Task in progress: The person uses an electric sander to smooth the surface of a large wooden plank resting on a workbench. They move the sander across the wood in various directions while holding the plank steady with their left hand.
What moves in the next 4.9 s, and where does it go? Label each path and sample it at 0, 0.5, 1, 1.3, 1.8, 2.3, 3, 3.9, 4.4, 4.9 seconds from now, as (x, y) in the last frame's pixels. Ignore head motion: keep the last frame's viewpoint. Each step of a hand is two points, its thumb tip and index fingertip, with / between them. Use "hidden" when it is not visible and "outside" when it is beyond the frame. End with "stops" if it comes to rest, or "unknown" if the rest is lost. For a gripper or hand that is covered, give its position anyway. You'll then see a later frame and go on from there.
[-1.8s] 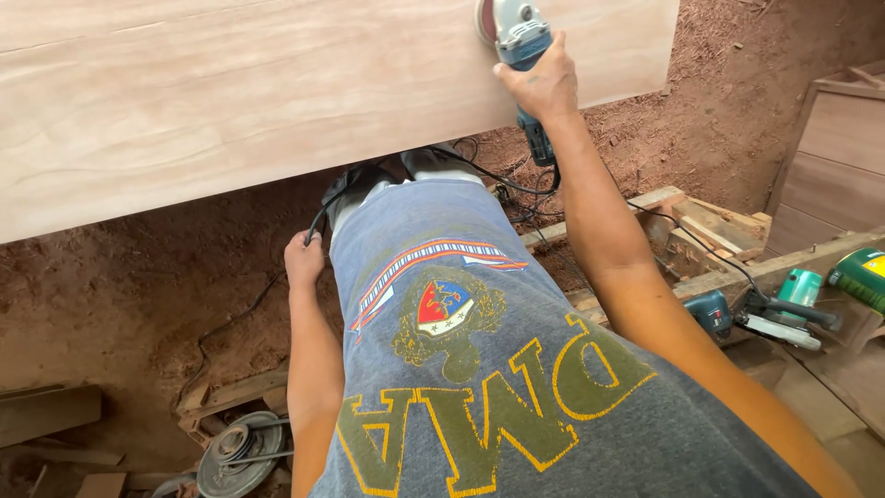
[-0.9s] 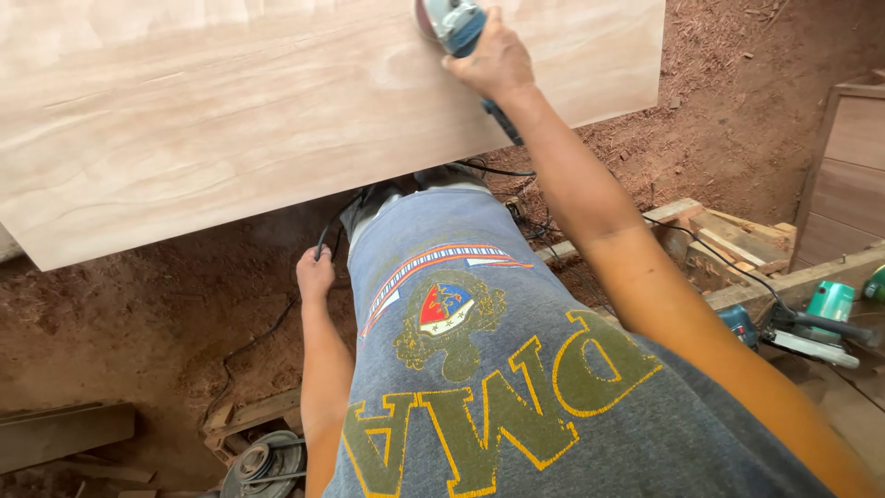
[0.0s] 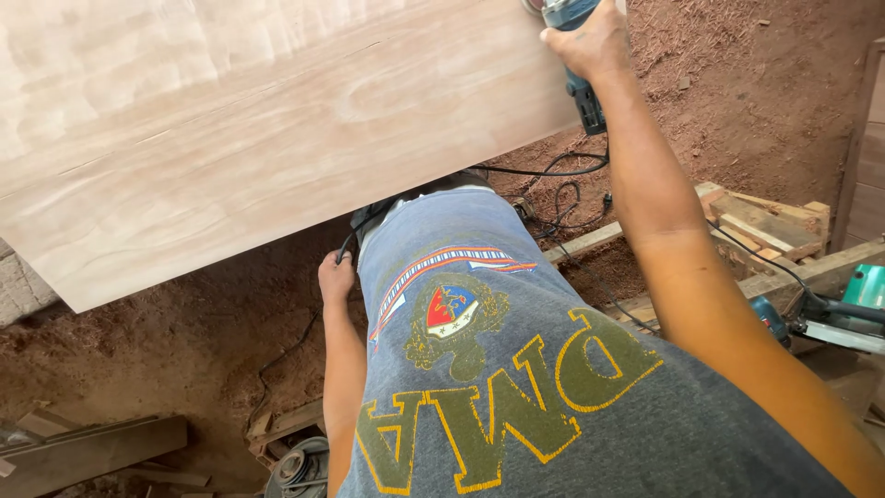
blue electric disc sander: (574, 35) (602, 34) (635, 46) (627, 45) (555, 58) (469, 76) (424, 84) (596, 75) (535, 104) (485, 110)
black power cord: (380, 206) (375, 204) (377, 202) (389, 201) (389, 197) (382, 197) (371, 204) (406, 182) stops
left hand: (347, 250)/(344, 249) (346, 251)/(344, 250) (346, 252)/(346, 252) (352, 252)/(351, 252) (357, 256)/(356, 256) (356, 258)/(357, 259) (351, 256)/(353, 255) (355, 257)/(359, 261) stops
right hand: (546, 36)/(590, 0) (575, 16)/outside outside (606, 29)/(649, 4) (530, 69)/(569, 35) (450, 97)/(477, 55) (415, 110)/(437, 70) (576, 61)/(614, 39) (509, 110)/(549, 76) (463, 125)/(496, 85)

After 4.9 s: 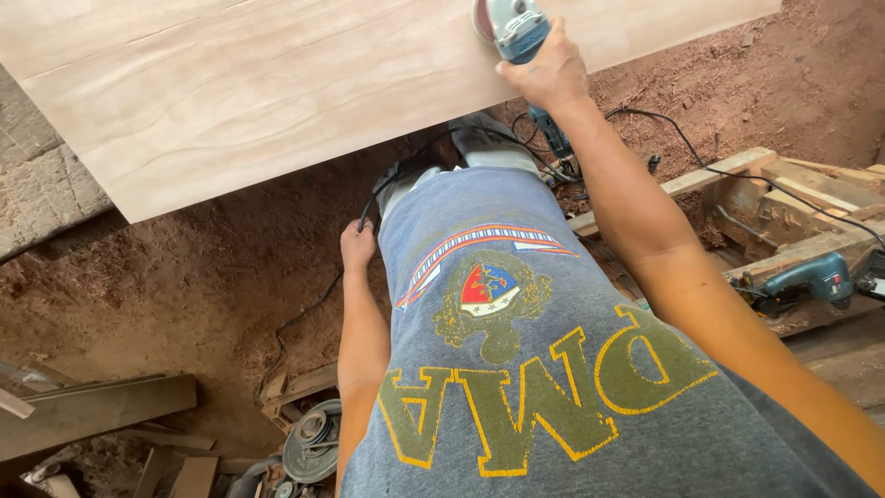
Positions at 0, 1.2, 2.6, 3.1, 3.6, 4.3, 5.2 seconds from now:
blue electric disc sander: (526, 53) (595, 81) outside outside outside outside outside
black power cord: (431, 141) (492, 146) (540, 65) (536, 82) (481, 84) (440, 61) (449, 67)
left hand: (369, 219)/(369, 220) (368, 207)/(363, 216) (387, 148)/(373, 145) (349, 138)/(335, 134) (340, 157)/(332, 146) (346, 162)/(324, 143) (348, 170)/(323, 149)
right hand: (501, 68)/(541, 25) (573, 99)/(614, 69) outside outside outside outside outside

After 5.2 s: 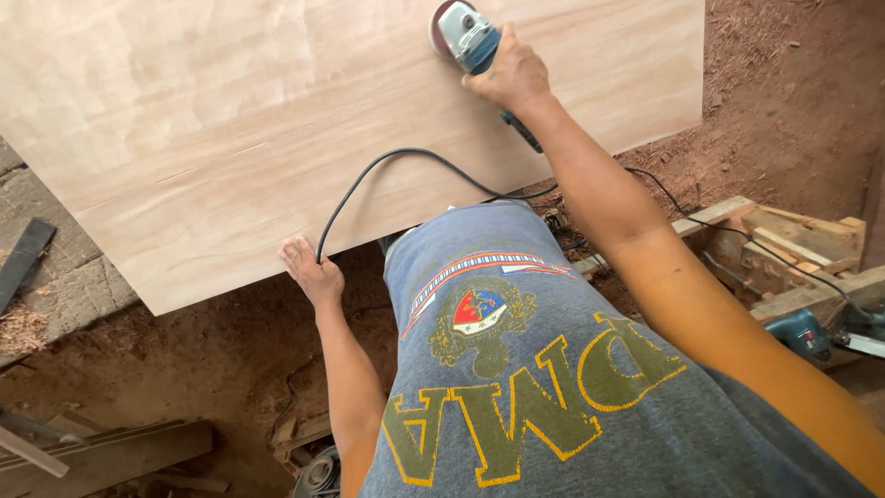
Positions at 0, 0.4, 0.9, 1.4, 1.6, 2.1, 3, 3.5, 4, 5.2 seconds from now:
blue electric disc sander: (481, 53) (551, 49) (597, 70) (662, 75) (672, 69) (650, 44) (499, 53) (413, 68) (297, 104) (472, 33)
black power cord: (412, 151) (441, 162) (456, 166) (483, 179) (481, 171) (483, 169) (406, 160) (373, 162) (335, 144) (383, 134)
left hand: (320, 254)/(296, 236) (320, 252)/(291, 235) (323, 246)/(297, 230) (325, 245)/(300, 231) (326, 249)/(304, 232) (336, 249)/(313, 235) (295, 267)/(276, 249) (286, 269)/(262, 255) (301, 260)/(275, 247) (303, 247)/(270, 233)
right hand: (469, 80)/(497, 37) (532, 65)/(569, 16) (572, 50)/(599, 34) (650, 18)/(672, 27) (675, 7)/(683, 11) (630, 5)/outside (470, 58)/(500, 14) (394, 84)/(413, 27) (300, 125)/(305, 82) (451, 40)/outside

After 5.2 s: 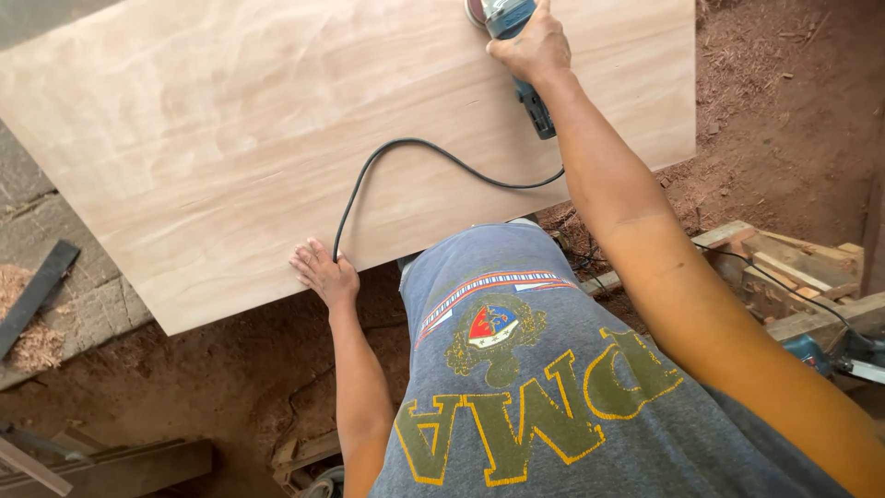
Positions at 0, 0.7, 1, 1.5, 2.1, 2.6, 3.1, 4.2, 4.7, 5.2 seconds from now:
blue electric disc sander: (516, 39) (628, 62) (657, 59) (638, 69) (482, 74) (466, 81) (548, 72) (669, 100) (592, 85) (471, 112)
black power cord: (419, 141) (478, 175) (477, 176) (475, 172) (430, 152) (415, 152) (439, 164) (495, 197) (449, 219) (381, 198)
left hand: (338, 253)/(306, 239) (351, 257)/(317, 238) (349, 256)/(316, 237) (349, 258)/(319, 237) (350, 258)/(320, 240) (351, 262)/(321, 244) (345, 262)/(314, 243) (357, 263)/(327, 243) (279, 281)/(269, 267) (256, 258)/(219, 259)
right hand: (495, 46)/outside (612, 27)/(636, 15) outside/(668, 18) (626, 39)/(665, 28) (477, 102)/(507, 67) (464, 107)/(492, 69) (532, 86)/(571, 49) (662, 69)/(698, 55) (569, 84)/(607, 59) (452, 124)/(481, 92)

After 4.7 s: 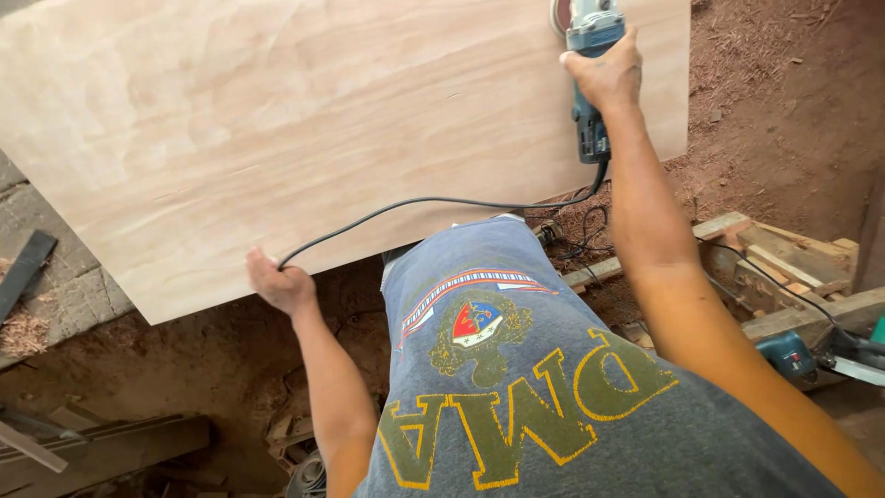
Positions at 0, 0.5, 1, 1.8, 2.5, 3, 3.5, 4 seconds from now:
blue electric disc sander: (593, 58) (462, 85) (290, 110) (409, 7) outside outside outside (617, 1)
black power cord: (442, 199) (371, 176) (313, 146) (333, 113) (423, 83) (472, 114) (490, 119) (477, 130)
left hand: (266, 259)/(257, 244) (243, 235)/(207, 235) (257, 228)/(218, 225) (261, 227)/(228, 218) (335, 204)/(302, 185) (340, 204)/(303, 185) (340, 208)/(303, 188) (342, 211)/(305, 192)
right hand: (568, 57)/(611, 29) (441, 98)/(473, 64) (293, 137)/(305, 90) (384, 18)/outside outside outside outside outside

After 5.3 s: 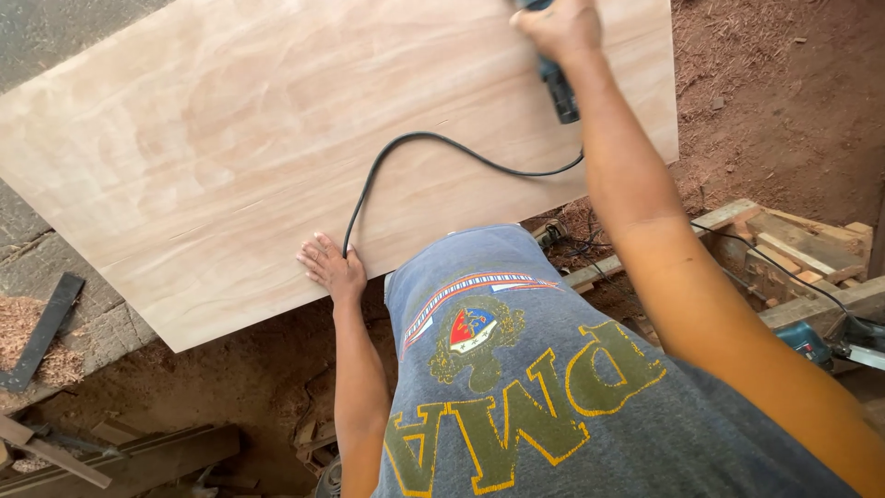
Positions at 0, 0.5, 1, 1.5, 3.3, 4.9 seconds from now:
blue electric disc sander: (548, 53) (517, 75) (457, 104) (376, 105) (518, 100) (611, 53)
black power cord: (431, 136) (415, 129) (383, 172) (345, 163) (390, 188) (444, 175)
left hand: (350, 246)/(315, 233) (340, 249)/(315, 235) (300, 283)/(268, 275) (301, 280)/(270, 272) (272, 278)/(238, 272) (309, 259)/(273, 246)
right hand: (518, 18)/(547, 5) (484, 43)/(512, 28) (417, 79)/(438, 70) (348, 103)/(367, 74) (503, 46)/(524, 54) outside

